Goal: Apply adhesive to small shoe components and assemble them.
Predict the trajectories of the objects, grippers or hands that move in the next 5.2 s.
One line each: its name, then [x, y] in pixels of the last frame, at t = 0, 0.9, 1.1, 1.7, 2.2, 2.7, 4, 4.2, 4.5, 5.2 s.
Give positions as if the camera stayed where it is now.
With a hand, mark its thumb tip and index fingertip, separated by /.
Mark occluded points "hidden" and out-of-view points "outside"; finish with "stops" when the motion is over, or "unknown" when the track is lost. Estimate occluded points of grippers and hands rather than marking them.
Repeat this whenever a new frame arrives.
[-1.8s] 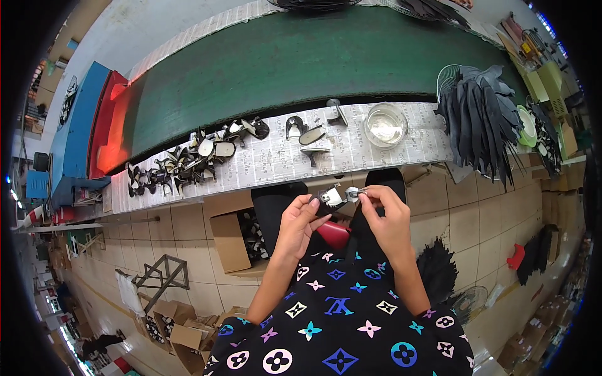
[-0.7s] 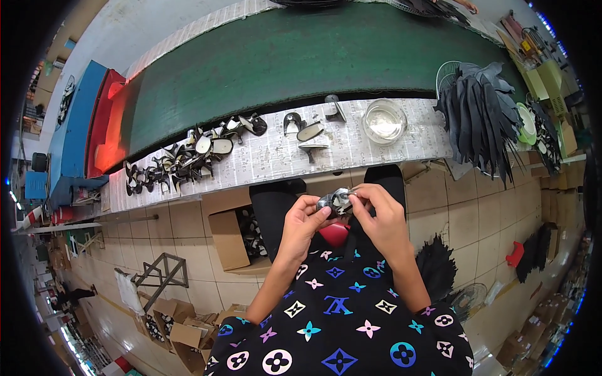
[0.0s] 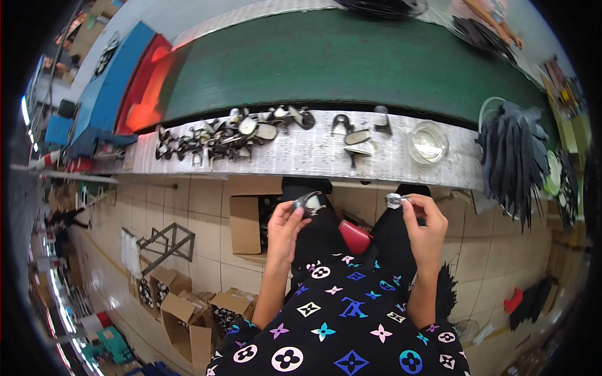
small metal glue applicator: [395, 200] [403, 195] [402, 195] [393, 202] [401, 201] [387, 204] [377, 206] [375, 206] [377, 204] [386, 208]
black and white shoe heel: [357, 153] [357, 153] [357, 153] [357, 153] [360, 152] [366, 198] [365, 208] stops
left hand: [297, 210]/[296, 204] [277, 132]/[259, 115] [278, 130]/[258, 116] [260, 131]/[251, 126] [352, 162]/[350, 153] [355, 201]/[359, 197] [356, 210]/[359, 206] [357, 212]/[360, 207] [359, 212]/[361, 208] [355, 208]/[359, 209]
right hand: [406, 203]/[409, 201] [416, 193]/[417, 191] [415, 193]/[417, 193] [406, 204]/[407, 203] [411, 206]/[410, 206] [399, 212]/[399, 206] [388, 214]/[390, 208] [383, 216]/[386, 210] [387, 211]/[390, 206] [395, 215]/[399, 209]

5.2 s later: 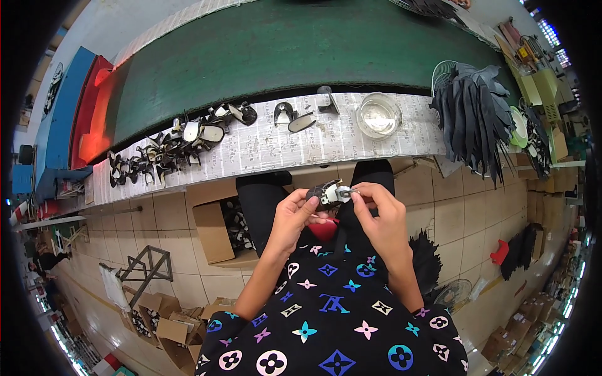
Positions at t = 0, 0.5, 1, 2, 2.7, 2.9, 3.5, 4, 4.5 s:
small metal glue applicator: [344, 193] [335, 195] [351, 191] [375, 178] [358, 187] [357, 188] [353, 191] [351, 191] [348, 186]
black and white shoe heel: [325, 195] [326, 194] [327, 194] [329, 215] [331, 288] [324, 293] [314, 301] [305, 290] [263, 245]
left hand: [314, 197]/[319, 197] [314, 196]/[319, 198] [312, 194]/[319, 199] [306, 212]/[318, 214] [304, 281]/[335, 269] [299, 285]/[327, 280] [304, 288]/[322, 291] [301, 273]/[320, 278] [267, 233]/[279, 234]
right hand: [355, 198]/[359, 191] [344, 202]/[349, 196] [359, 198]/[365, 193] [388, 180]/[387, 177] [373, 186]/[371, 182] unknown

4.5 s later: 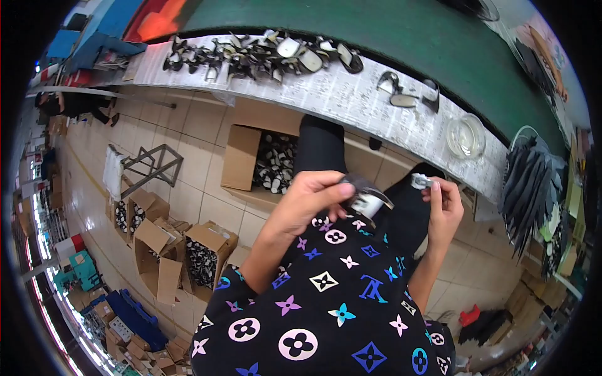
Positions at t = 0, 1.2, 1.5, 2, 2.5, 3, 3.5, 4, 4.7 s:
small metal glue applicator: [420, 181] [444, 191] [436, 173] [437, 171] [443, 182] [424, 175] [415, 181] [419, 184] [420, 180]
black and white shoe heel: [404, 101] [404, 101] [397, 105] [408, 147] [422, 167] [420, 168] [416, 174] stops
left hand: [343, 187]/[349, 194] [376, 115]/[376, 112] [386, 105]/[383, 92] [382, 143]/[388, 143] [396, 167]/[401, 160] [394, 165]/[399, 161] [396, 171]/[399, 167] [396, 173]/[401, 171] [395, 175]/[399, 172]
right hand: [434, 184]/[432, 181] [452, 197]/[451, 195] [444, 184]/[443, 181] [443, 186]/[443, 180] [447, 195]/[448, 191] [430, 189]/[434, 184] [424, 190]/[427, 186] stops

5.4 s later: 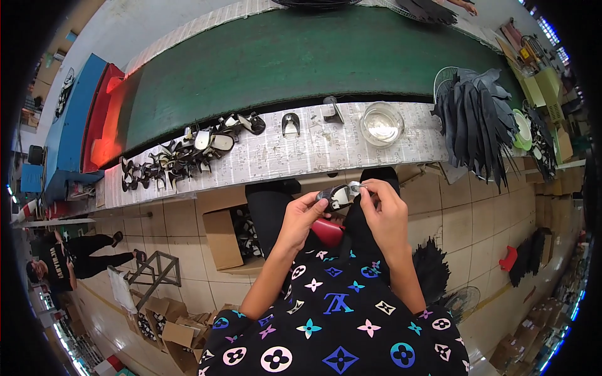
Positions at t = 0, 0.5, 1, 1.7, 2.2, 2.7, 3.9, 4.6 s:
small metal glue applicator: [355, 189] [338, 194] [349, 194] [350, 193] [363, 186] [342, 190] [396, 202] [378, 201]
black and white shoe heel: [338, 196] [331, 194] [332, 194] [306, 216] [281, 237] [235, 247] hidden hidden
black and white shoe heel: [333, 110] [333, 110] [333, 110] [333, 110] [333, 110] [333, 110] [337, 130] [324, 173]
right hand: [364, 192]/[367, 188] [349, 201]/[353, 195] [359, 199]/[363, 194] [359, 199]/[363, 194] [377, 187]/[377, 184] [354, 188]/[353, 186] [408, 203]/[405, 203] [390, 201]/[389, 201]

